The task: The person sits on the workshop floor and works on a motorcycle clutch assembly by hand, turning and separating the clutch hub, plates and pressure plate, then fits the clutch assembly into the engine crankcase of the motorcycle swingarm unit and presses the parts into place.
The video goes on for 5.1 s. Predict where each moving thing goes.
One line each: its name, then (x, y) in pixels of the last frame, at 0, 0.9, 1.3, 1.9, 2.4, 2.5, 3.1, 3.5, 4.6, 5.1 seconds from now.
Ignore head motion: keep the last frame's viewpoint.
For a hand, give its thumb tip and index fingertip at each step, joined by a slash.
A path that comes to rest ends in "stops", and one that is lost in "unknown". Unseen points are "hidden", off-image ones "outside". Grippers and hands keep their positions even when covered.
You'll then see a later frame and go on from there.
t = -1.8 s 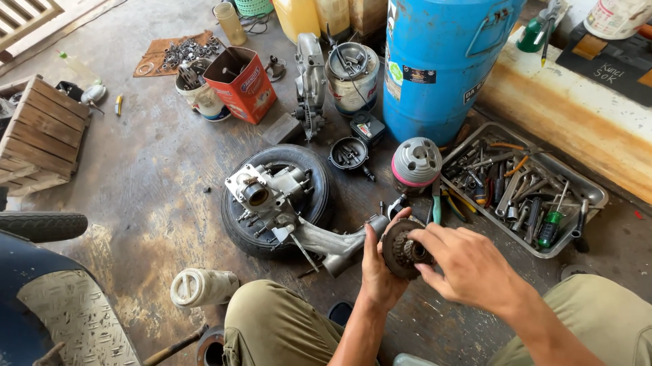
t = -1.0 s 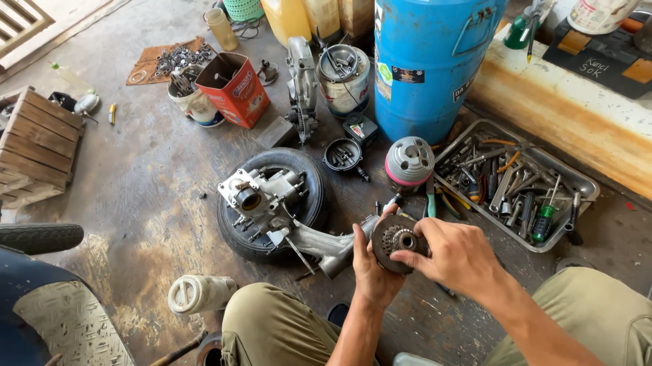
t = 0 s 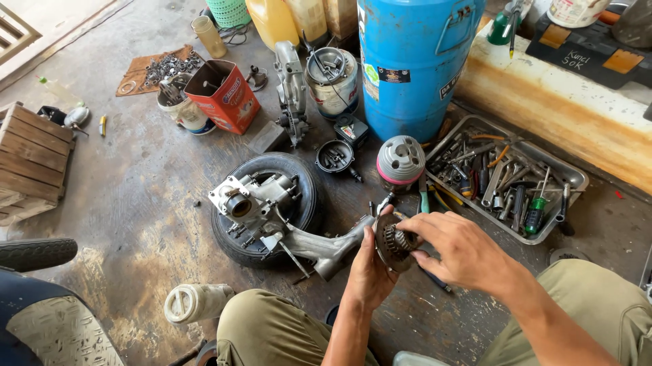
round clutch plate with gear: (395, 241) (385, 248) (387, 248) (389, 248) (392, 249) (393, 250) (396, 249) (397, 246) (429, 248) (481, 247)
left hand: (366, 228)/(391, 207) (356, 230)/(402, 225) (354, 232)/(393, 228) (356, 232)/(396, 231) (357, 231)/(397, 225) (356, 230)/(397, 224) (359, 232)/(400, 227) (354, 228)/(401, 222) (377, 229)/(427, 218) (431, 216)/(480, 220)
right hand: (419, 255)/(403, 225) (392, 261)/(394, 234) (385, 262)/(400, 234) (384, 261)/(405, 238) (384, 264)/(413, 237) (397, 266)/(396, 228) (399, 264)/(402, 222) (402, 265)/(401, 229) (424, 285)/(428, 223) (485, 272)/(495, 231)

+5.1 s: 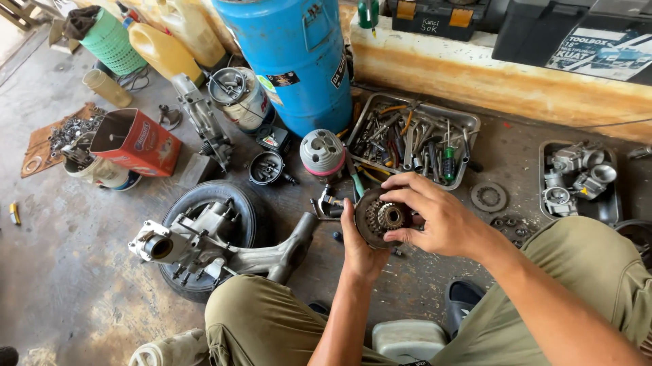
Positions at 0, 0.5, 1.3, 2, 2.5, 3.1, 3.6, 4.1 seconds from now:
round clutch plate with gear: (384, 217) (381, 217) (377, 215) (386, 198) (384, 190) (440, 154) (468, 176) (449, 224)
perforated clutch hub plate with shaft: hidden hidden hidden (373, 215) (367, 212) (360, 202) (390, 195) (398, 194)
left hand: (340, 203)/(385, 192) (332, 206)/(377, 192) (326, 205)/(377, 191) (340, 189)/(382, 194) (335, 195)/(357, 200) (334, 186)/(355, 179) (367, 178)/(379, 171) (374, 177)/(388, 170)
right hand: (385, 239)/(382, 200) (383, 236)/(382, 203) (380, 229)/(381, 197) (394, 194)/(378, 184) (399, 176)/(375, 178) (462, 136)/(440, 148) (472, 157)/(470, 168) (456, 211)/(447, 227)

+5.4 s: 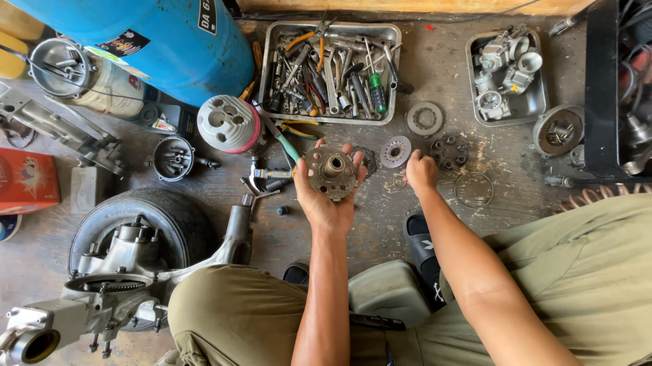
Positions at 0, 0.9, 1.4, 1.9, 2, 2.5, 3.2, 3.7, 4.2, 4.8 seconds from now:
small metal washer ring: (400, 180) (403, 179) (401, 178) (401, 180) (399, 182) (396, 150) (394, 162) (395, 163) (395, 163) hidden
left hand: (295, 160)/(317, 141) (292, 158)/(314, 141) (293, 155)/(314, 138) (295, 156)/(315, 138) (293, 155)/(314, 138) (294, 156)/(314, 140) (292, 154)/(314, 138) (292, 157)/(312, 140) (291, 156)/(312, 140) (290, 159)/(334, 127)
right hand: (415, 152)/(407, 168) (407, 178)/(409, 178) (404, 178)/(408, 178) (398, 185)/(408, 179) (399, 182)/(406, 180) (400, 148)/(407, 144) (398, 161)/(401, 159) (399, 164)/(402, 159) (399, 162)/(404, 159) (375, 71)/(361, 73)

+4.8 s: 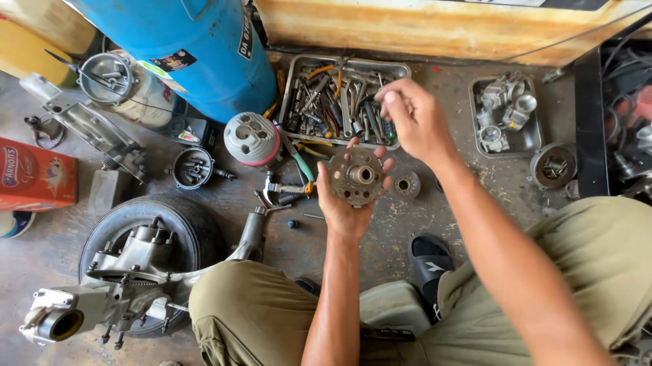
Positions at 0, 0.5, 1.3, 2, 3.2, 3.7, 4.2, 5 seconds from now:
perforated clutch hub plate with shaft: (357, 176) (372, 186) (382, 194) (379, 194) (373, 193) (373, 192) (375, 191) (388, 192)
left hand: (315, 162)/(353, 138) (346, 179)/(370, 152) (363, 188)/(381, 161) (359, 188)/(369, 158) (350, 187)/(366, 158) (350, 184)/(370, 152) (352, 196)/(365, 147) (399, 223)/(383, 153)
right hand: (391, 94)/(379, 95) (378, 194)/(391, 178) (390, 183)/(399, 196) (382, 184)/(392, 188) (378, 197)/(385, 187) (377, 204)/(385, 189) (381, 209)/(385, 184) (403, 205)/(399, 178)

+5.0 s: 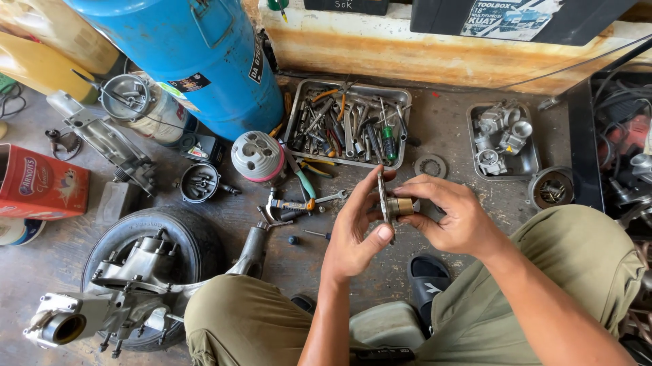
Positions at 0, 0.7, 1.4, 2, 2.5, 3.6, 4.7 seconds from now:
perforated clutch hub plate with shaft: (386, 204) (392, 206) (395, 190) (394, 189) (398, 189) (395, 194) (395, 204)
left hand: (394, 233)/(382, 168) (411, 247)/(384, 166) (385, 206)/(380, 180) (370, 196)/(377, 190) (380, 197)/(377, 183) (370, 194)/(375, 200) (373, 194)/(378, 184)
right hand: (400, 217)/(396, 191) (405, 219)/(400, 191) (404, 203)/(403, 185) (396, 208)/(398, 182) (396, 210)/(396, 186) (395, 215)/(391, 187) (387, 243)/(393, 178)

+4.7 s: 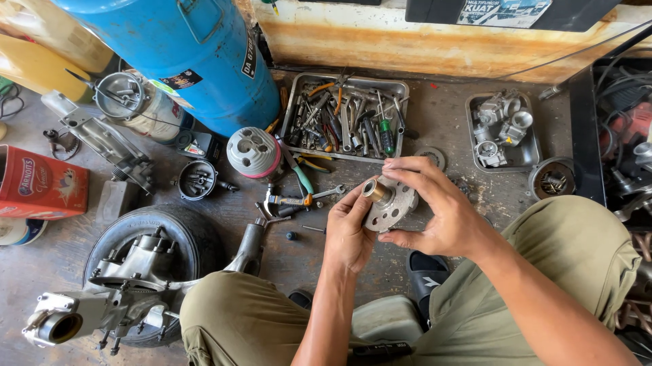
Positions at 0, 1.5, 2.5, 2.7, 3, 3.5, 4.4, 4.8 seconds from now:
perforated clutch hub plate with shaft: (389, 200) (372, 202) (285, 197) (247, 213) (213, 232) (202, 247) (185, 258) (186, 259)
left hand: (368, 191)/(374, 180) (340, 189)/(347, 172) (249, 195)/(263, 184) (202, 215)/(220, 197) (169, 237)/(191, 207) (163, 254)/(179, 225) (149, 268)/(165, 239) (149, 269)/(165, 239)
right hand: (381, 240)/(386, 174) (386, 254)/(386, 202) (373, 176)/(371, 181) (335, 220)/(336, 216) (323, 235)/(325, 226) (321, 207)/(325, 199) (288, 235)/(282, 225) (290, 241)/(284, 233)

